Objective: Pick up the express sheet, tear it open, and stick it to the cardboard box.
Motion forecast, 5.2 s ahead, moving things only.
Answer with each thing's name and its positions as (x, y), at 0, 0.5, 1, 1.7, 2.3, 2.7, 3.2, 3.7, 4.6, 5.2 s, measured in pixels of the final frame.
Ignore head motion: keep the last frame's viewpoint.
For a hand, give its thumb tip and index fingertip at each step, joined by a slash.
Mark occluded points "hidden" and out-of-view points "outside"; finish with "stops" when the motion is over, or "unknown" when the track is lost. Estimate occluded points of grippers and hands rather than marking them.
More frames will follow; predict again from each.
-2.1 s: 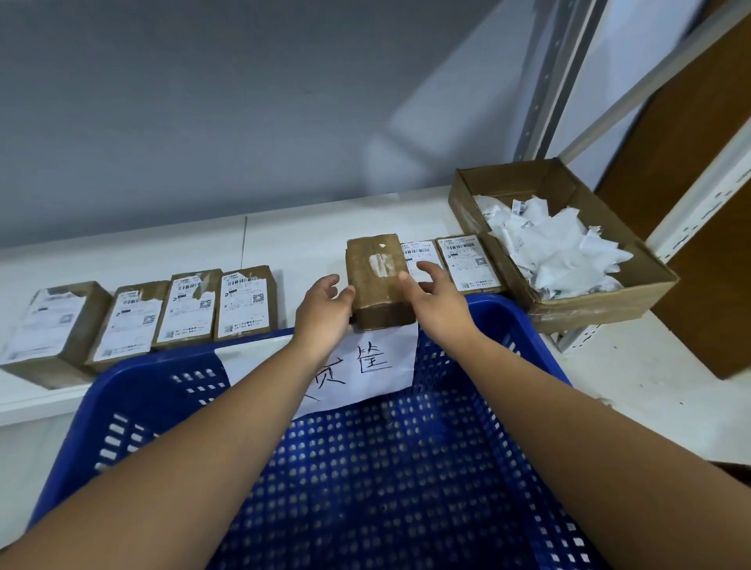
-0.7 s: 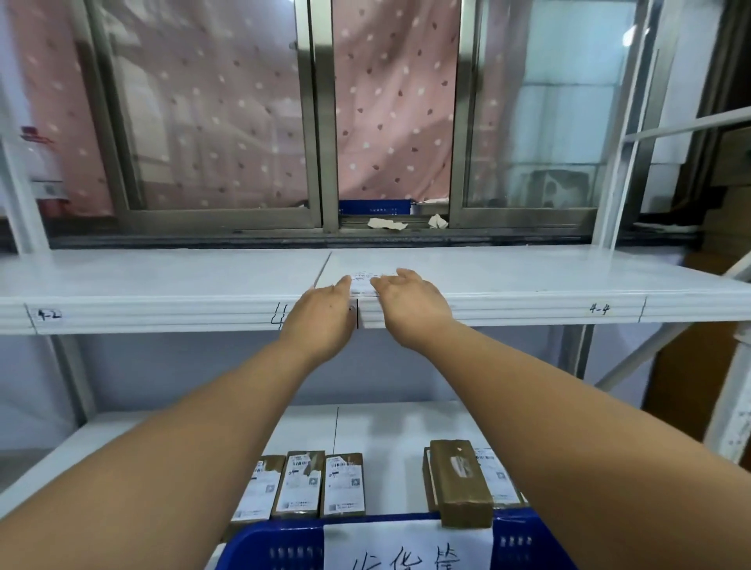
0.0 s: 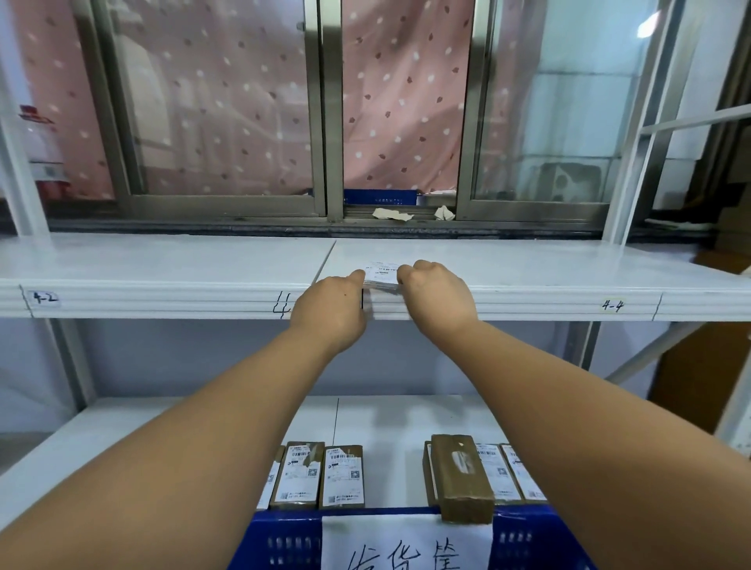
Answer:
white express shipping label: (381, 275) (392, 253) (394, 317) (442, 536) outside outside outside outside outside outside
left hand: (347, 299)/(354, 272) (345, 299)/(350, 299) (375, 334)/(401, 341) (425, 566)/(437, 548) (402, 555)/(415, 561) (391, 557)/(409, 566) outside outside outside outside
right hand: (422, 286)/(408, 279) (421, 251)/(412, 258) (434, 356)/(424, 339) (471, 520)/(468, 490) outside outside outside outside outside outside

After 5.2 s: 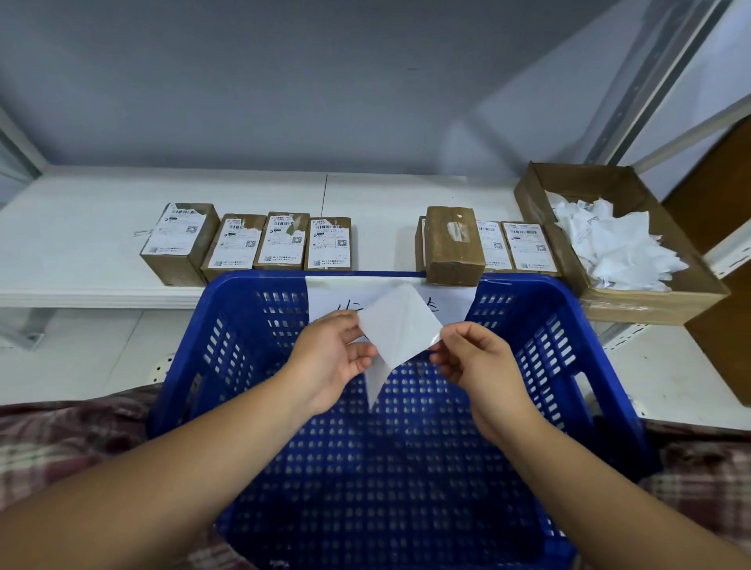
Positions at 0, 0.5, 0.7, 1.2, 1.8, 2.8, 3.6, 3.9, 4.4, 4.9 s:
white express shipping label: (405, 326) (428, 299) (460, 292) (450, 306) (402, 303) (391, 273) (485, 249) (484, 259) (494, 261) (472, 218)
white label backing paper: (374, 370) (345, 309) (330, 311) (392, 399) (395, 382) (463, 316) (621, 235) (629, 247) (639, 231) (628, 245)
left hand: (357, 319)/(367, 318) (305, 313)/(319, 302) (301, 308)/(313, 298) (420, 352)/(404, 309) (384, 319)/(397, 329) (378, 278)/(383, 258) (476, 262)/(484, 241) (479, 268)/(486, 248) (480, 266)/(492, 251) (457, 226)/(471, 214)
right hand: (445, 332)/(430, 338) (486, 310)/(475, 309) (520, 295)/(513, 293) (466, 309)/(446, 317) (409, 334)/(393, 315) (477, 315)/(477, 312) (594, 264)/(608, 250) (564, 273)/(603, 244) (593, 235)/(598, 234) (482, 212)/(481, 221)

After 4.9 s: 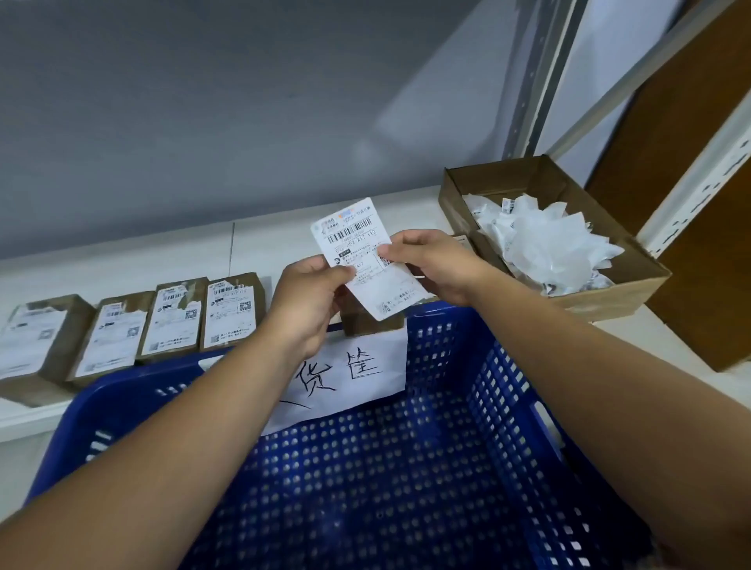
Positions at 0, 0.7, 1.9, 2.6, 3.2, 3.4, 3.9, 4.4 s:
brown taped cardboard box: (366, 317) (363, 291) (258, 419) (271, 419) (269, 425) (272, 426) stops
white express shipping label: (367, 259) (373, 264) (277, 389) (281, 414) stops
left hand: (351, 272)/(362, 256) (338, 275)/(354, 290) (203, 455)/(195, 349) (226, 407)/(218, 352) (230, 413)/(215, 361) (231, 414)/(218, 361) (233, 417)/(228, 357) (229, 411)/(231, 358)
right hand: (378, 249)/(380, 259) (386, 275)/(381, 277) (309, 395)/(290, 396) (313, 412)/(295, 421) (316, 414)/(298, 423) stops

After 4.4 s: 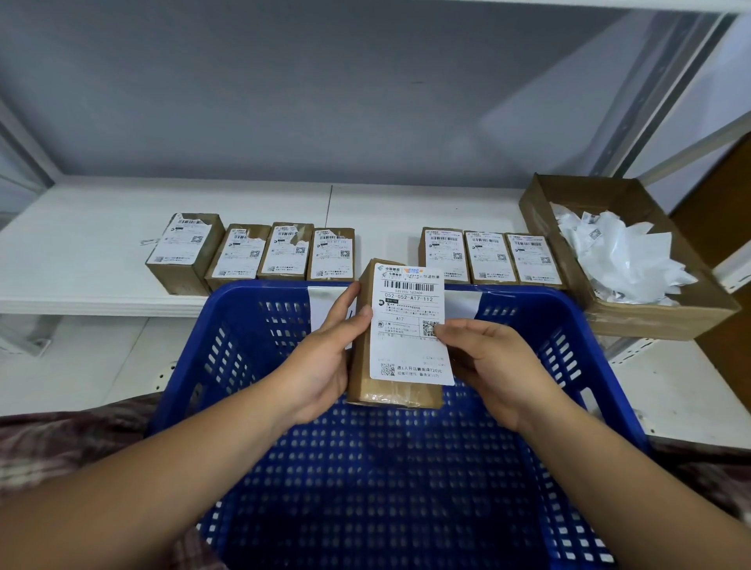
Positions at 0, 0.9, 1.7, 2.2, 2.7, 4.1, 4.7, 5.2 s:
brown taped cardboard box: (395, 335) (395, 337) (397, 336) (409, 334) (409, 327) (409, 331) (394, 370) (378, 372)
white express shipping label: (410, 324) (408, 326) (408, 326) (419, 324) (413, 314) (408, 318) (393, 363) (374, 365)
left hand: (374, 310)/(371, 277) (377, 318)/(372, 278) (390, 355)/(377, 279) (400, 381)/(378, 279) (398, 372)/(377, 277) (391, 370)/(391, 284) (395, 345)/(380, 308) (363, 300)/(362, 308)
right hand: (434, 330)/(420, 332) (435, 332)/(420, 334) (435, 332)/(422, 335) (443, 326)/(432, 327) (429, 332)/(446, 268) (421, 329)/(420, 283) (393, 366)/(421, 279) (379, 392)/(405, 301)

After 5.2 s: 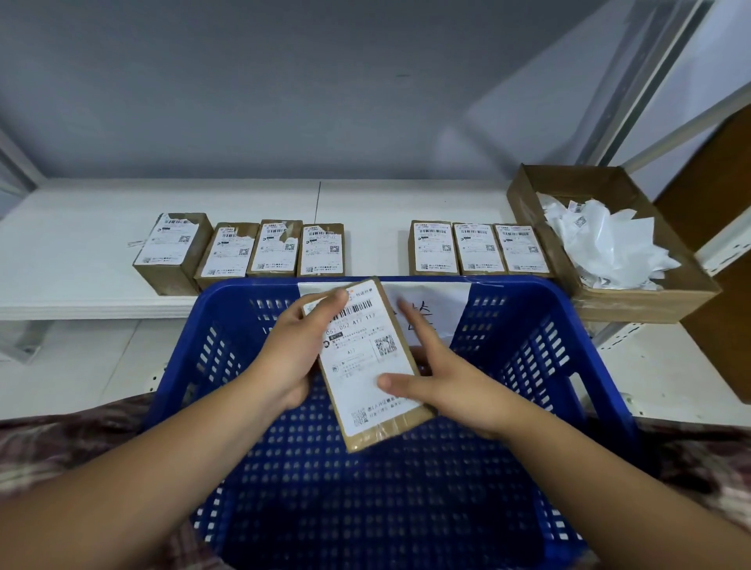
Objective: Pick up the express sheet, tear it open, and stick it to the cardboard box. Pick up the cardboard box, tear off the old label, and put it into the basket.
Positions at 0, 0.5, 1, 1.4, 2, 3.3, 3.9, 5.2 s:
brown taped cardboard box: (367, 363) (388, 316) (391, 312) (394, 305) (388, 285) (388, 230) (394, 239) (392, 243)
white express shipping label: (364, 357) (387, 306) (390, 299) (391, 295) (387, 273) (387, 223) (394, 238) (393, 240)
cardboard box with torn old label: (322, 250) (322, 250) (322, 250) (322, 250) (322, 250) (322, 250) (322, 250) (340, 248)
left hand: (350, 293)/(351, 302) (387, 354)/(385, 323) (378, 343)/(388, 327) (387, 353)/(385, 324) (376, 312)/(380, 308) (364, 244)/(369, 241) (394, 260)/(377, 240) (364, 269)/(332, 230)
right hand: (368, 382)/(392, 292) (401, 339)/(407, 293) (407, 336)/(405, 304) (412, 326)/(409, 304) (413, 310)/(408, 286) (404, 263)/(403, 237) (404, 270)/(412, 279) (373, 265)/(363, 256)

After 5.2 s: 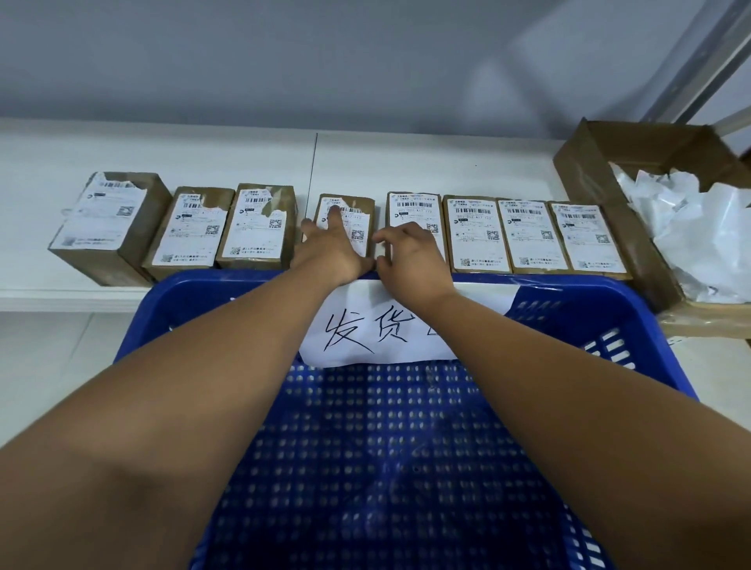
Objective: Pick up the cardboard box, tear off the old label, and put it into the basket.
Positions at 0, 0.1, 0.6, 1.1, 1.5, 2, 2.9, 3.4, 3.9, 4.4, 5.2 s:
cardboard box with torn old label: (344, 229) (348, 228) (373, 180) (457, 430) (450, 490) (437, 497) (409, 529) (414, 519) (413, 530) (407, 551) outside
left hand: (375, 258)/(333, 203) (378, 256)/(331, 194) (419, 233)/(315, 139) (416, 403)/(368, 257) (405, 447)/(387, 331) (399, 457)/(388, 395) (348, 387)/(357, 386) (357, 391)/(362, 367) (337, 382)/(341, 378) (318, 401)/(330, 398) (368, 413)/(369, 398)
right hand: (389, 255)/(375, 240) (387, 257)/(378, 237) (407, 203)/(432, 184) (452, 422)/(459, 352) (448, 529)/(454, 400) (426, 507)/(455, 417) (389, 539)/(441, 450) (398, 520)/(444, 438) (398, 537)/(447, 446) (411, 502)/(433, 448) (464, 532)/(483, 354)

